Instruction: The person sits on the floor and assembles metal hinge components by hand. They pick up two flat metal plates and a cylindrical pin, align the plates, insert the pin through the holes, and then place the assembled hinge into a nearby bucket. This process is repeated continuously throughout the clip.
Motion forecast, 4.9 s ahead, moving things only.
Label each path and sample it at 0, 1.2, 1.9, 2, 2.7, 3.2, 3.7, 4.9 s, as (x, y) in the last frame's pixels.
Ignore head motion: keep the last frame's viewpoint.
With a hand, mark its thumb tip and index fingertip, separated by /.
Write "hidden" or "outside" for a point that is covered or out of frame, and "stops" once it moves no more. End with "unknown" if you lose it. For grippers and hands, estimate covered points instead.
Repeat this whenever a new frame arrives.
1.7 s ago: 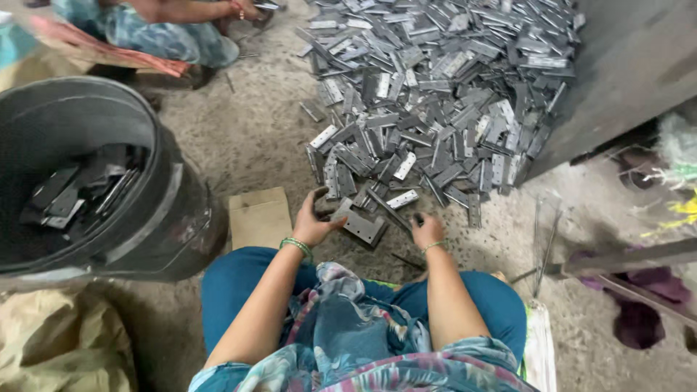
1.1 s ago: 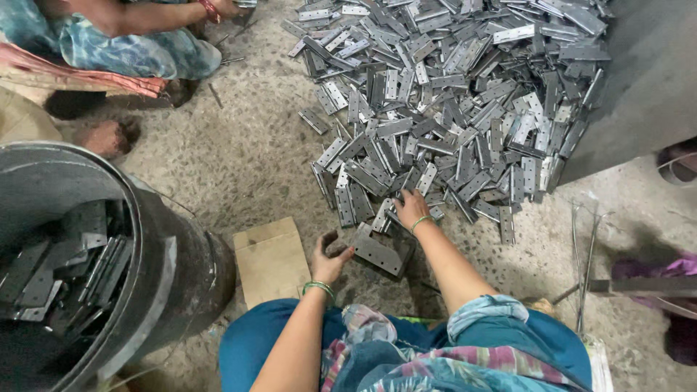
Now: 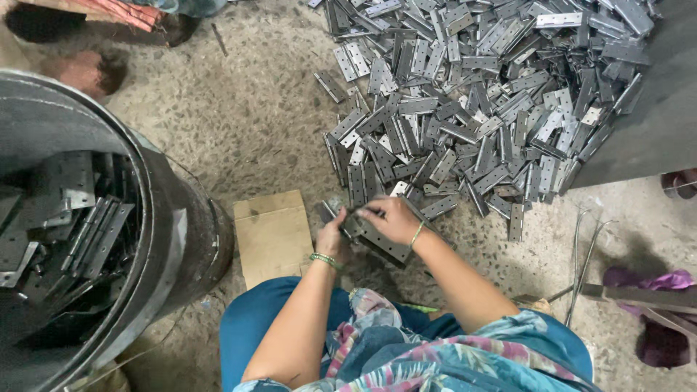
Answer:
stack of metal hinges: (338, 217) (324, 209) (328, 205) (324, 202) (340, 216) (327, 216) (327, 216) (324, 227)
steel hinge: hidden hidden (400, 206) (381, 227) (360, 219) hidden hidden hidden
steel hinge: hidden hidden hidden hidden hidden (388, 171) (378, 161) (384, 230)
left hand: (341, 209)/(348, 211) (334, 204)/(333, 205) (334, 197)/(334, 201) (332, 197)/(330, 199) (347, 216)/(349, 209) (337, 207)/(330, 206) (340, 210)/(328, 205) (336, 218)/(325, 213)
right hand: (368, 208)/(372, 203) (368, 191)/(382, 179) (401, 221)/(405, 200) (392, 238)/(392, 213) (361, 222)/(366, 213) (382, 193)/(391, 183) (383, 185)/(390, 172) (396, 235)/(397, 225)

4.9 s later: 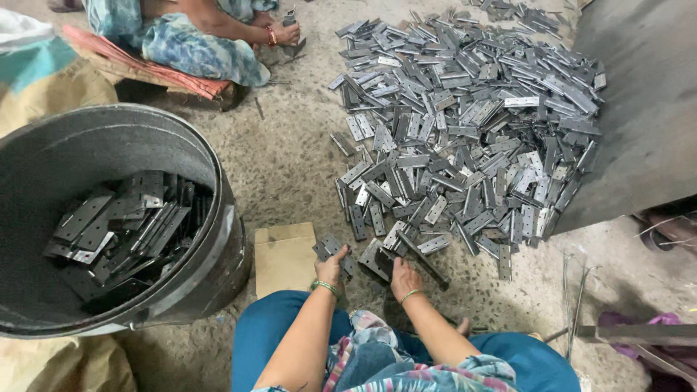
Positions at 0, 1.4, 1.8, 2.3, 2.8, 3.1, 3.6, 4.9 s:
steel hinge: hidden (384, 223) (399, 231) (390, 264) (389, 261) (376, 266) (379, 266) (395, 263)
left hand: (345, 246)/(336, 244) (346, 241)/(341, 242) (342, 242)/(339, 243) (338, 251)/(332, 249) (365, 263)/(354, 254) (369, 262)/(358, 254) (371, 265)/(359, 258) (348, 250)/(339, 250)
right hand: (397, 269)/(399, 260) (363, 236)/(374, 226) (400, 245)/(405, 227) (403, 279)/(403, 264) (395, 265)/(395, 262) (383, 274)/(382, 263) (383, 275)/(380, 268) (402, 275)/(397, 277)

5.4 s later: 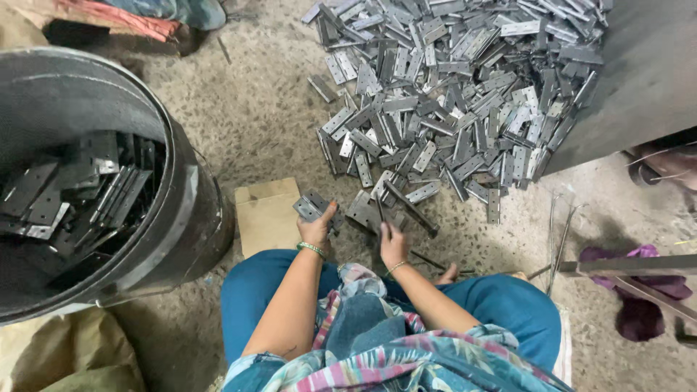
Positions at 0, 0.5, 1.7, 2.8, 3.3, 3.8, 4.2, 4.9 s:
stack of metal hinges: (317, 211) (326, 216) (334, 214) (327, 202) (328, 199) (325, 210) (330, 214) (334, 217)
steel hinge: (381, 213) (381, 220) (367, 223) hidden hidden hidden hidden hidden
steel hinge: hidden hidden hidden (367, 173) (370, 179) (377, 215) (387, 221) (359, 218)
left hand: (334, 206)/(322, 204) (348, 216)/(335, 208) (354, 227)/(347, 212) (314, 191)/(326, 191) (334, 195)/(331, 189) (328, 201)/(324, 197) (338, 211)/(333, 204) (352, 223)/(341, 211)
right hand: (385, 224)/(383, 229) (373, 224)/(374, 223) (380, 221)/(371, 225) (368, 187)/(375, 177) (376, 176)/(374, 179) (385, 224)/(379, 227) (390, 228)/(386, 227) (364, 232)/(367, 220)

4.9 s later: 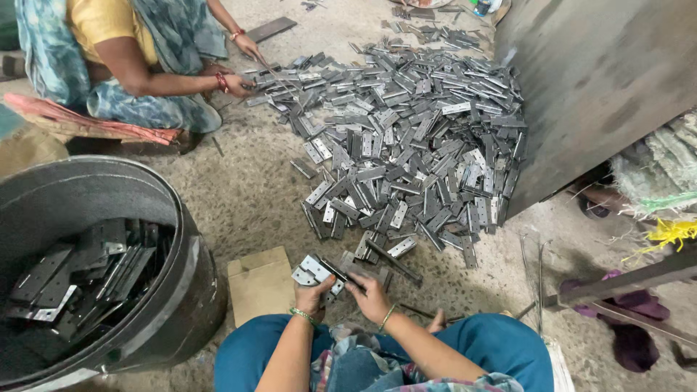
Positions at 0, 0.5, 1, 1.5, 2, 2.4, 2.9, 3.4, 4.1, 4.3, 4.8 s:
steel hinge: hidden hidden hidden hidden hidden hidden (365, 204) (368, 209) (367, 272) (364, 267) (376, 270)
left hand: (334, 279)/(323, 269) (337, 279)/(324, 268) (341, 286)/(333, 274) (341, 278)/(332, 265) (313, 270)/(318, 270) (302, 263)/(315, 256) (317, 272)/(321, 267) (319, 273)/(323, 269) (312, 258)/(315, 255) stops
right hand: (346, 286)/(348, 275) (353, 282)/(354, 276) (366, 278)/(361, 279) (366, 272)/(361, 277) (324, 290)/(325, 269) (377, 243)/(380, 234) (366, 222)/(373, 209) (363, 223)/(378, 214) (370, 271)/(367, 273) (371, 269)/(369, 272) (386, 270)/(386, 272)

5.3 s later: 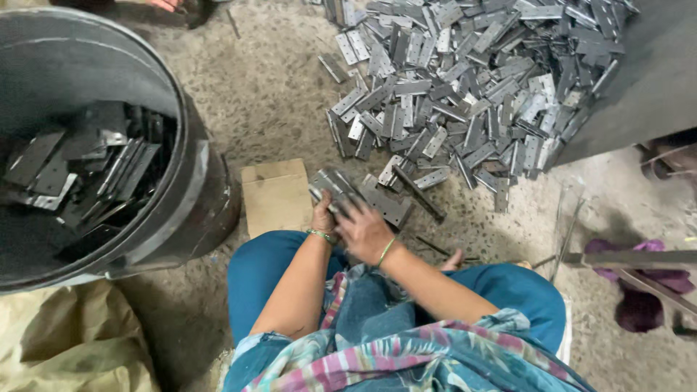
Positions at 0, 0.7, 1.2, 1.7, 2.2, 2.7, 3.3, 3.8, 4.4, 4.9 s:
long steel bolt: (418, 193) (408, 198) (419, 195) (394, 200) (398, 196) (409, 191) (421, 190) (435, 183) (459, 187) (483, 203)
stack of metal hinges: (337, 193) (349, 209) (377, 197) (379, 206) (383, 202) (385, 204) (368, 193) (139, 153) hidden hidden
left hand: (327, 191)/(339, 189) (354, 207)/(352, 204) (392, 209)/(377, 189) (387, 214)/(381, 193) (385, 211)/(382, 192) (385, 210)/(381, 191) (384, 206)/(366, 186) (213, 158)/(121, 134) (215, 147)/(170, 131) (343, 196)/(329, 178)
right hand: (342, 225)/(340, 209) (428, 220)/(431, 206) (425, 211)/(428, 213) (410, 218)/(417, 216) (403, 217)/(409, 220) (415, 215)/(413, 220) (419, 203)/(426, 210) (427, 194)/(441, 210) (450, 189)/(450, 205) (462, 213)/(467, 217)

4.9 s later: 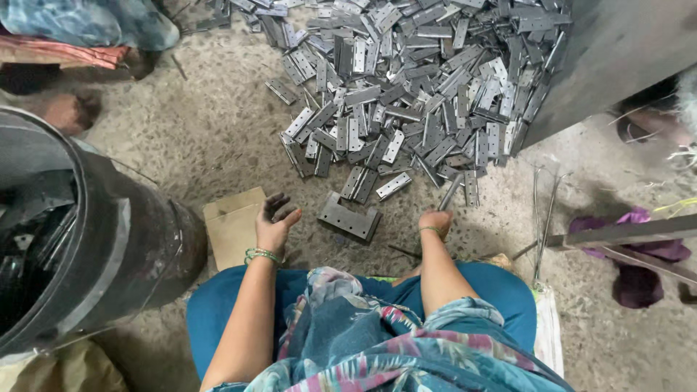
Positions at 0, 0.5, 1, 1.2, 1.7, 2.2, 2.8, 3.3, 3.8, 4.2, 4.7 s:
steel hinge: (365, 186) (365, 179) (367, 179) (365, 178) (369, 196) (367, 219) (366, 219) (350, 216) (326, 224) (329, 215) (300, 201)
left hand: (298, 212)/(283, 195) (297, 207)/(286, 196) (305, 204)/(296, 193) (307, 203)/(299, 192) (309, 201)/(301, 191) (311, 205)/(302, 195) (313, 212)/(303, 202) (326, 218)/(318, 206) (336, 223)/(332, 216) (334, 222)/(331, 212) (313, 206)/(310, 199)
right hand: (434, 208)/(442, 211) (367, 197)/(382, 181) (373, 184)/(388, 178) (368, 180)/(383, 176) (385, 192)/(375, 192) (371, 205)/(366, 208) (370, 208)/(369, 212) (354, 214)/(356, 217) (344, 226)/(345, 214) (356, 211)/(352, 213) (368, 198)/(371, 194)

